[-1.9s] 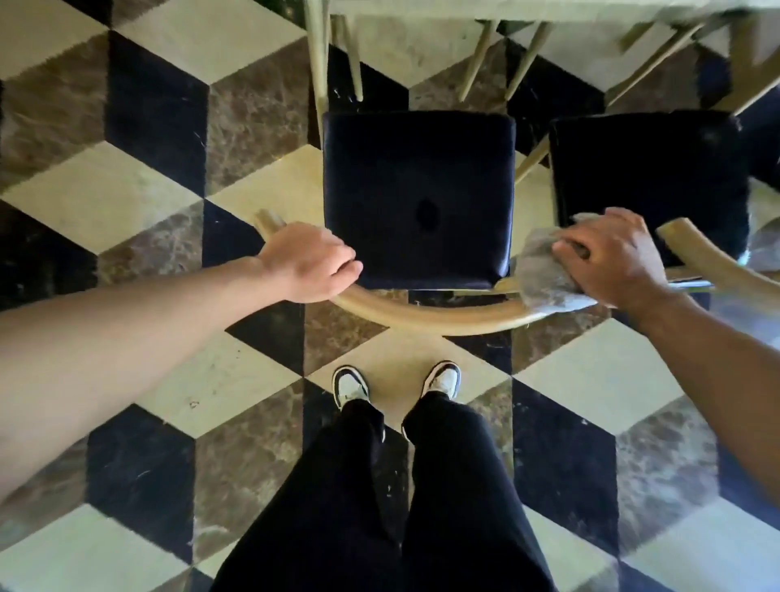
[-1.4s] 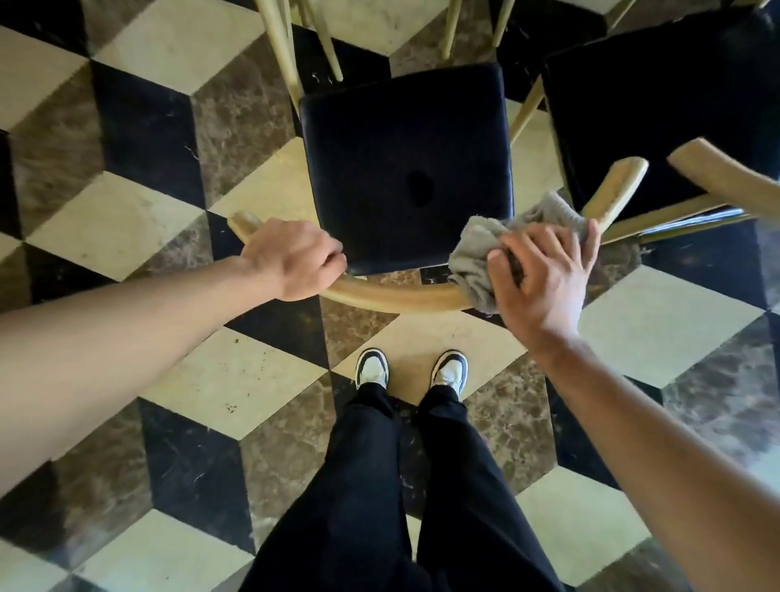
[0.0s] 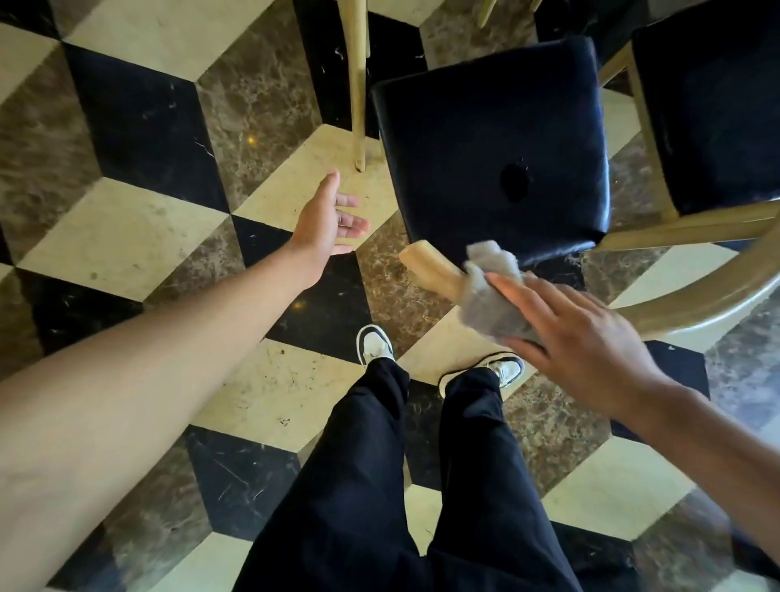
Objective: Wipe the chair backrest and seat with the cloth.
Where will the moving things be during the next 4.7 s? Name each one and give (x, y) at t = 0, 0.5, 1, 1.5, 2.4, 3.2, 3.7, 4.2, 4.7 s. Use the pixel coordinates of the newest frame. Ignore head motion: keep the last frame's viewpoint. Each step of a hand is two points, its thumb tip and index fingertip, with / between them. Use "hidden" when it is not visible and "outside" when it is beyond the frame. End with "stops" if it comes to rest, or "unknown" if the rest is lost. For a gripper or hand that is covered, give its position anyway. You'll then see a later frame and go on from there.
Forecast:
gray cloth: (494, 295) (392, 238) (478, 269) (444, 291) (412, 265) (424, 283) (721, 203) (668, 249) (707, 246)
left hand: (335, 174)/(366, 206) (385, 162)/(406, 204) (456, 182)/(444, 208) (448, 209)/(446, 221) (355, 235)/(360, 258) (405, 181)/(396, 195) (518, 206)/(515, 212) (552, 215)/(542, 213) (482, 211)/(477, 217)
right hand: (499, 344)/(500, 273) (388, 261)/(407, 209) (450, 249)/(439, 255) (415, 274)/(413, 271) (422, 264)/(414, 271) (409, 268)/(414, 280) (705, 196)/(666, 219) (668, 258)/(613, 253) (719, 254)/(677, 256)

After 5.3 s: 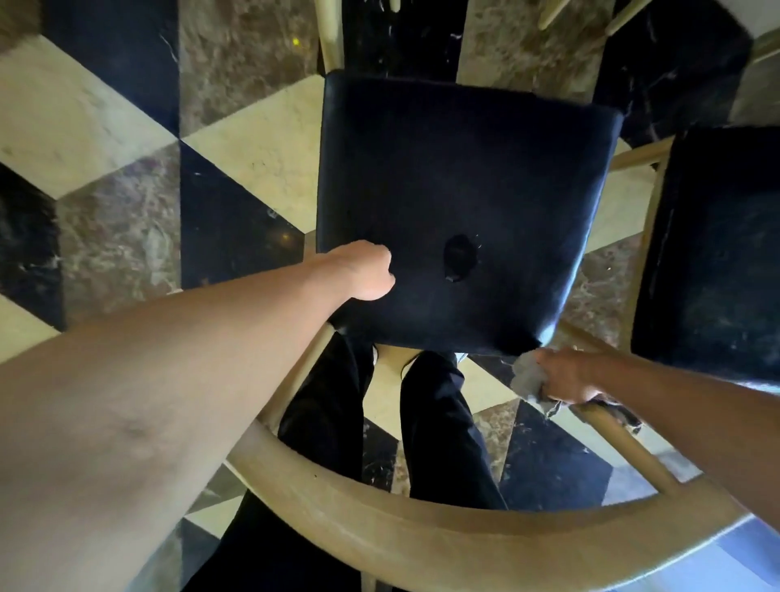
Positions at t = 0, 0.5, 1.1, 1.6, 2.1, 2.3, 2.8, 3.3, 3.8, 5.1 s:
gray cloth: (555, 391) (586, 214) (569, 154) (485, 117) (508, 122) (392, 96) (388, 97) (354, 198) (556, 196) (487, 310)
left hand: (381, 271)/(370, 281) (385, 204)/(369, 210) (474, 172)/(470, 111) (406, 149)/(402, 111) (327, 145)/(334, 145) (302, 149)/(328, 144) (253, 178)/(273, 193) (288, 158)/(284, 151) (425, 168)/(420, 137) (357, 193)/(376, 166)
right hand: (549, 391)/(540, 393) (575, 241)/(580, 204) (538, 175)/(562, 137) (449, 129)/(460, 100) (469, 119)/(487, 89) (352, 84)/(366, 63) (365, 98)/(367, 64) (325, 216)/(316, 184) (536, 209)/(546, 183) (448, 294)/(467, 296)

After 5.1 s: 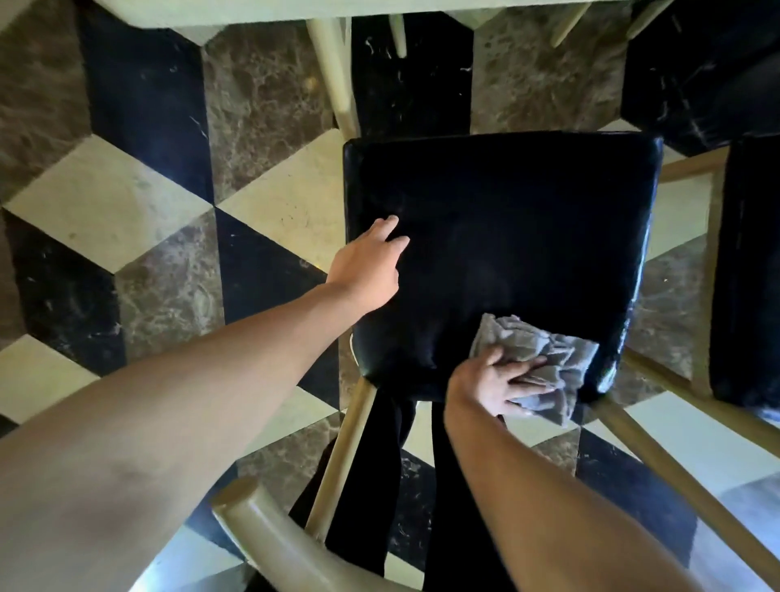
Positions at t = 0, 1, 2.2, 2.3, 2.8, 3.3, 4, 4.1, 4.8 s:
gray cloth: (536, 364) (433, 363) (438, 313) (466, 276) (397, 297) (595, 263) (477, 360) (478, 358) (562, 224)
left hand: (387, 261)/(403, 231) (271, 292)/(278, 297) (310, 268)/(309, 262) (314, 258)/(312, 251) (303, 238)/(299, 225) (434, 230)/(436, 191) (413, 261)/(419, 225) (392, 265)/(399, 228) (394, 272)/(392, 229)
right hand: (491, 351)/(512, 348) (413, 398)/(407, 364) (446, 343)/(410, 302) (455, 292)/(440, 250) (367, 343)/(358, 300) (565, 283)/(578, 239) (456, 329)/(486, 358) (472, 333)/(492, 361) (506, 225)/(549, 199)

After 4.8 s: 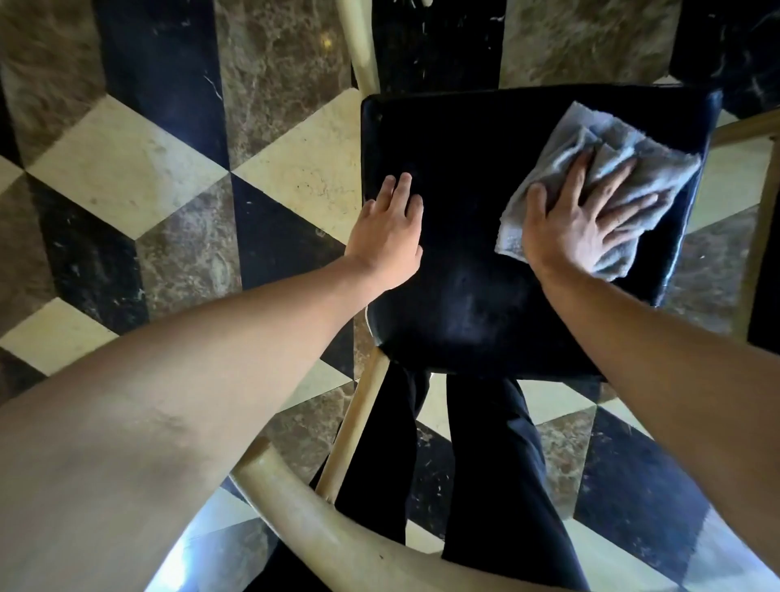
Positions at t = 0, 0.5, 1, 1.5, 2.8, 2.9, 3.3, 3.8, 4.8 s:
gray cloth: (595, 189) (513, 274) (638, 107) (400, 225) (492, 308) (462, 315) (432, 337) (595, 289) (645, 286)
left hand: (410, 239)/(409, 194) (435, 194)/(437, 160) (468, 199)/(466, 159) (309, 197)/(310, 169) (384, 216)/(395, 198) (409, 228)/(420, 210) (419, 251)/(430, 241) (500, 253)/(510, 216) (492, 244)/(498, 193)
right hand: (533, 190)/(581, 162) (490, 314)/(496, 261) (584, 94)/(592, 75) (381, 269)/(363, 244) (463, 377)/(452, 322) (438, 380)/(424, 334) (456, 375)/(408, 351) (594, 361)/(575, 286) (627, 280)/(677, 297)

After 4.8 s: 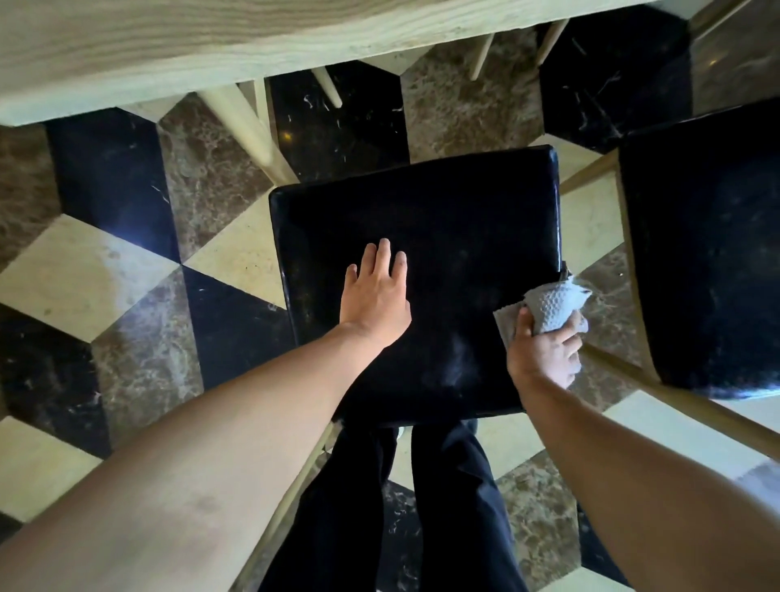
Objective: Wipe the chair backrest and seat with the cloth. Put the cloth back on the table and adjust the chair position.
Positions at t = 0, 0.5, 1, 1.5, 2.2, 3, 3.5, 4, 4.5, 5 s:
gray cloth: (546, 311) (483, 379) (481, 377) (381, 403) (357, 311) (567, 221) outside outside outside outside
left hand: (399, 296)/(395, 251) (399, 297)/(395, 251) (384, 310)/(388, 264) (339, 321)/(340, 276) (328, 252)/(340, 271) (670, 161)/(645, 125) unknown
right hand: (527, 308)/(578, 316) (438, 364)/(491, 379) (496, 348)/(524, 400) (364, 388)/(363, 416) (321, 313)/(349, 306) (634, 236)/(557, 318) unknown

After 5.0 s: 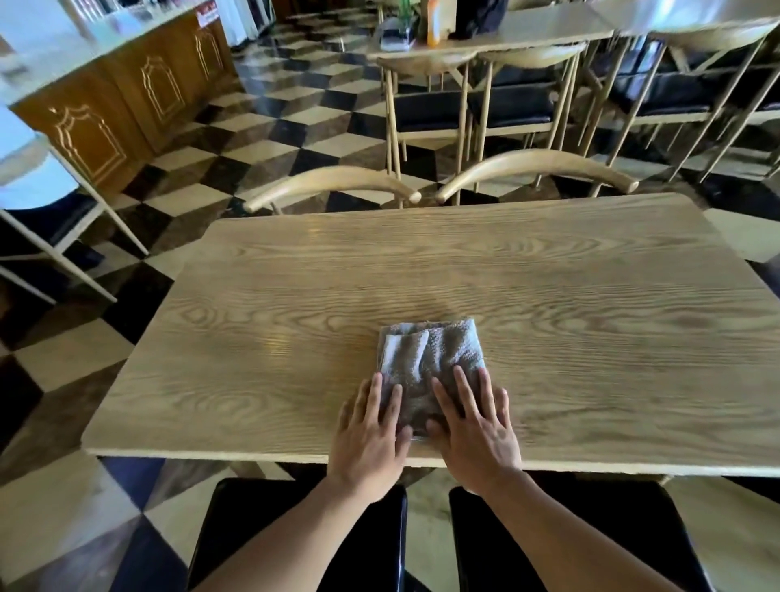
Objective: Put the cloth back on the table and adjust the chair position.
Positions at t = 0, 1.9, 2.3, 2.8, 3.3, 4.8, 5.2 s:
wooden chair with black seat: (299, 555) (299, 555) (299, 555) outside (313, 588) (339, 503) (340, 504)
left hand: (406, 424)/(394, 382) outside outside outside outside (134, 544)/(146, 534) (145, 533)/(153, 522)
right hand: (429, 419)/(436, 374) outside outside outside outside outside/(369, 575) (350, 577)/(376, 553)

